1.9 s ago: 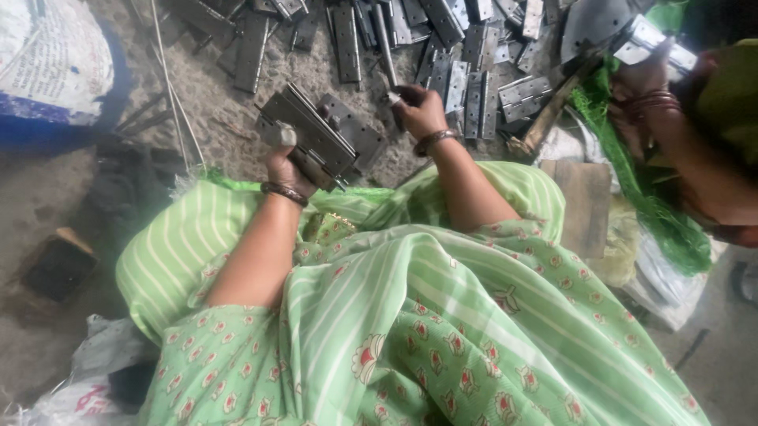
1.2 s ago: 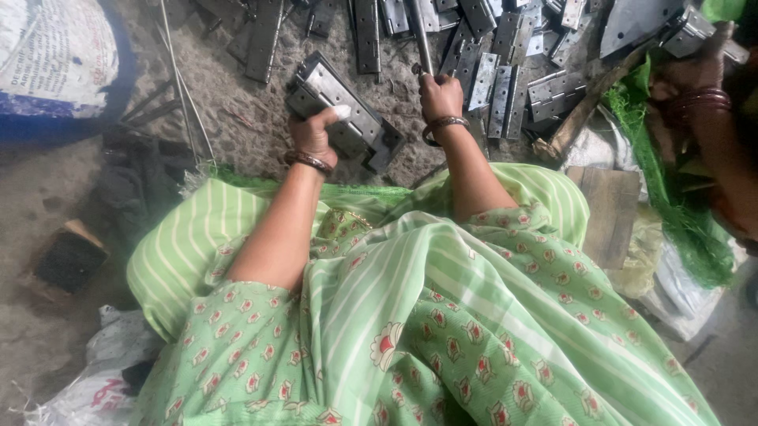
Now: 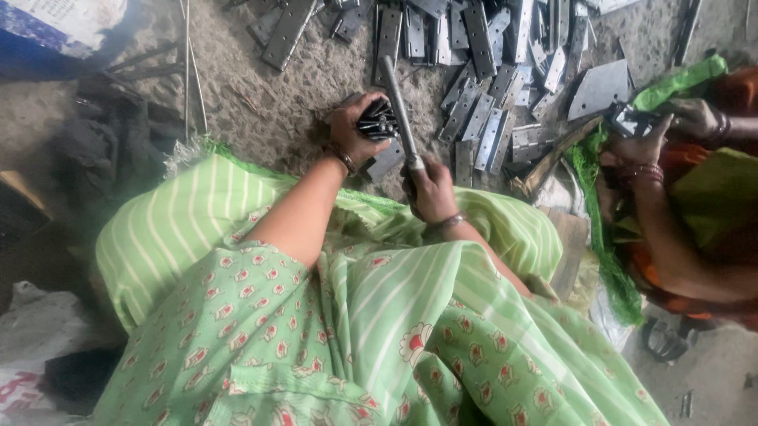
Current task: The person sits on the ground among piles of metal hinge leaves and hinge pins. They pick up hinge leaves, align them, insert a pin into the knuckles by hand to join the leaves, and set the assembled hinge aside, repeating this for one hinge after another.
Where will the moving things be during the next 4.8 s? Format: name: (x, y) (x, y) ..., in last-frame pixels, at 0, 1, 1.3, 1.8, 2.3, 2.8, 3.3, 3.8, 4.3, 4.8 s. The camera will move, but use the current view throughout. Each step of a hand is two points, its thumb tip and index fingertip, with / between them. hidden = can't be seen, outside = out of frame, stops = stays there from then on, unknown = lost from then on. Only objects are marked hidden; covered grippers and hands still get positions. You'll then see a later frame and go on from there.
stack of steel hinges: (377, 118) (337, 58) outside hidden hidden hidden hidden hidden hidden hidden
thick steel rod: (400, 112) (426, 62) (422, 55) (418, 48) (424, 55) (427, 63) stops
bundle of opened steel hinges: hidden hidden hidden hidden hidden hidden outside (325, 29) (371, 101) (269, 24)
left hand: (397, 129)/(391, 88) (331, 65)/(324, 54) outside unknown
right hand: (416, 155)/(408, 159) (410, 108)/(414, 78) (425, 90)/(432, 69) (421, 81)/(430, 63) (418, 90)/(426, 69) (330, 69)/(337, 42) (250, 27)/outside (342, 50)/(322, 39) (383, 121)/(377, 100) (323, 23)/(310, 7)

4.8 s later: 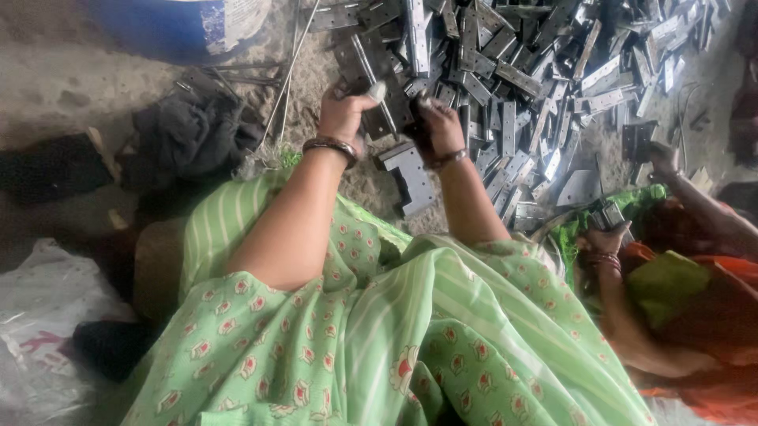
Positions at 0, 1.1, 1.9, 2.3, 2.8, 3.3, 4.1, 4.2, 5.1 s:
bundle of opened steel hinges: (373, 83) (366, 84) (367, 94) (346, 70) (336, 78) (331, 101) (337, 111) (345, 114) (390, 123)
steel hinge: hidden (432, 126) (381, 116) hidden hidden hidden hidden hidden hidden
steel hinge: hidden hidden hidden hidden (447, 62) (392, 157) (401, 147) (406, 129) (404, 118)
left hand: (390, 80)/(376, 59) (373, 60)/(349, 36) (377, 84)/(368, 67) (368, 71)/(352, 55) (355, 67)/(325, 58) (354, 74)/(332, 63) (365, 100)/(324, 90) (388, 106)/(365, 89) (407, 131)/(399, 102)
right hand: (408, 92)/(400, 78) (435, 132)/(443, 101) (426, 77)/(411, 70) (413, 43)/(431, 19) (438, 75)/(446, 47) (412, 178)/(415, 144) (417, 162)/(414, 147) (417, 149)/(419, 134) (428, 136)/(423, 119)

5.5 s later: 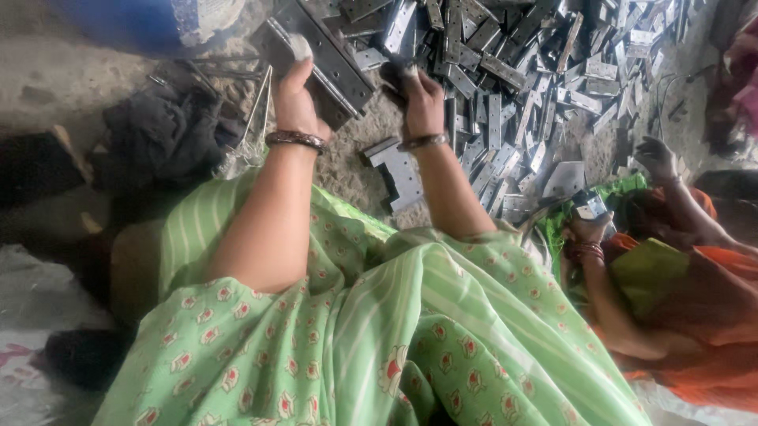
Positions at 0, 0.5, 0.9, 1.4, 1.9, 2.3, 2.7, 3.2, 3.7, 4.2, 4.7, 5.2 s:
bundle of opened steel hinges: (320, 62) (305, 63) (310, 69) (339, 82) (321, 64) (321, 69) (320, 87) (310, 91) (331, 83) (337, 79) (338, 77) (323, 92)
steel hinge: hidden hidden (394, 86) (345, 80) hidden hidden hidden hidden hidden hidden hidden hidden
steel hinge: hidden hidden hidden hidden hidden (409, 73) (401, 151) (399, 139) (336, 84) hidden hidden hidden
steel hinge: hidden hidden hidden hidden hidden hidden hidden hidden hidden (453, 29) (440, 112) (384, 155)
left hand: (309, 42)/(308, 36) (324, 36)/(290, 31) (327, 42)/(298, 37) (365, 62)/(362, 77) (337, 44)/(305, 33) (335, 45)/(295, 35) (327, 58)/(284, 56) (329, 64)/(286, 40) (345, 74)/(337, 58) (360, 98)/(339, 63) (363, 87)/(335, 56) (344, 87)/(315, 54)
right hand: (394, 60)/(387, 44) (362, 65)/(344, 40) (405, 89)/(403, 69) (421, 33)/(417, 15) (373, 19)/(406, 5) (410, 79)/(411, 70) (422, 169)/(405, 119) (415, 150)/(413, 138) (374, 107)/(372, 102) (433, 48)/(470, 20) (449, 134)/(451, 114) (389, 176)/(397, 146)

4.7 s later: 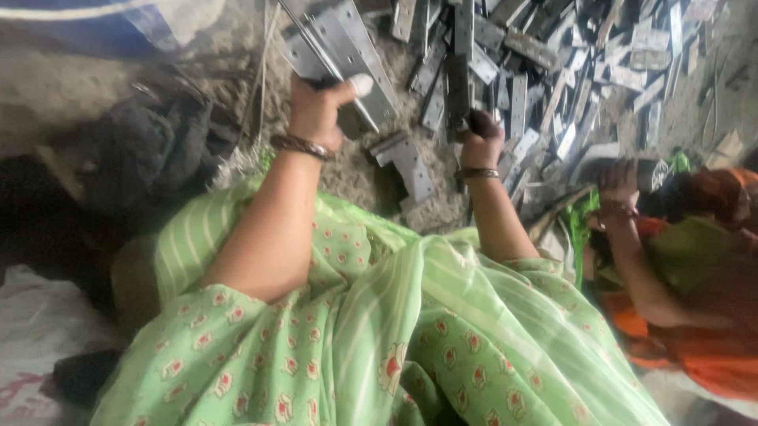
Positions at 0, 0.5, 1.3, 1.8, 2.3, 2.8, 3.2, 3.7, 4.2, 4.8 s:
bundle of opened steel hinges: (338, 69) (320, 89) (335, 71) (336, 68) (341, 97) (328, 98) (332, 87) (345, 82) (336, 80) (330, 107)
steel hinge: (457, 95) (394, 146) (338, 71) hidden hidden hidden hidden hidden hidden hidden
steel hinge: hidden hidden hidden (449, 85) (468, 96) (400, 147) (408, 95) (358, 87) hidden hidden
steel hinge: hidden hidden hidden hidden hidden hidden hidden (465, 14) (456, 56) (402, 146)
left hand: (365, 80)/(333, 43) (343, 84)/(309, 44) (303, 47)/(322, 36) (306, 50)/(324, 35) (280, 38)/(320, 29) (340, 78)/(331, 49) (335, 69)/(337, 49) (353, 81)/(347, 58) (345, 75)/(329, 48) (341, 88)/(323, 59)
right hand: (467, 119)/(470, 97) (400, 169)/(407, 136) (437, 73)/(443, 48) (437, 88)/(450, 92) (461, 117)/(483, 87) (406, 160)/(408, 141) (423, 118)/(431, 88) (452, 38)/(471, 7) (451, 65)/(451, 52) (400, 164)/(416, 131)

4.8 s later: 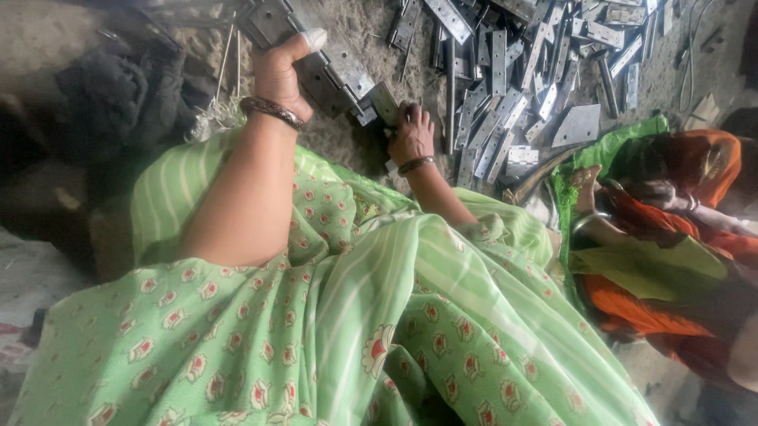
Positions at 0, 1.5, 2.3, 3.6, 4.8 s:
thick steel rod: (450, 97) (450, 97) (450, 97) (450, 97) (443, 83)
bundle of opened steel hinges: (308, 53) outside (312, 45) (399, 110) (397, 100)
steel hinge: (385, 104) outside hidden hidden hidden
steel hinge: hidden hidden (385, 102) (406, 134) hidden
left hand: (318, 30)/(298, 3) outside (289, 6)/outside (415, 112)/(419, 103) (416, 121)/(408, 70)
right hand: (384, 124)/(398, 88) outside (386, 132)/(392, 86) (414, 141)/(438, 86) (430, 130)/(444, 112)

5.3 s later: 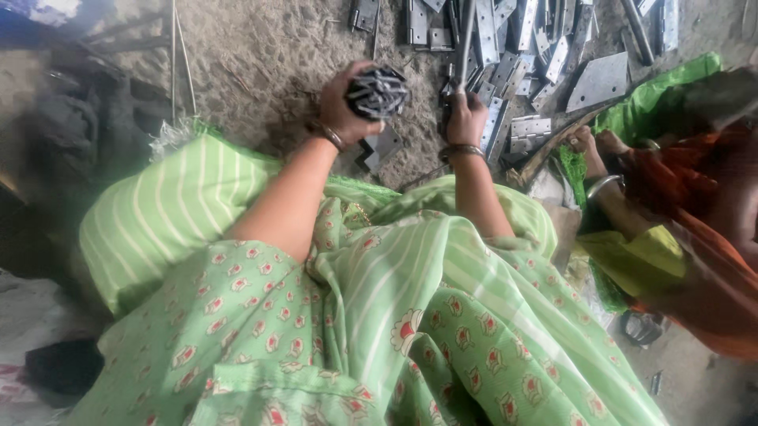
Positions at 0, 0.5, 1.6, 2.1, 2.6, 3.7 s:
thick steel rod: (464, 45) (386, 103) (486, 79) (475, 71) (462, 44) (439, 56)
bundle of opened steel hinges: (377, 93) (379, 100) (334, 55) hidden hidden hidden
left hand: (395, 113)/(384, 55) (390, 110)/(381, 74) (351, 57)/(337, 32) unknown
right hand: (459, 72)/(450, 82) (409, 148)/(407, 141) (476, 111)/(466, 130) (458, 88)/(452, 110) (458, 79)/(463, 78) (357, 25)/outside

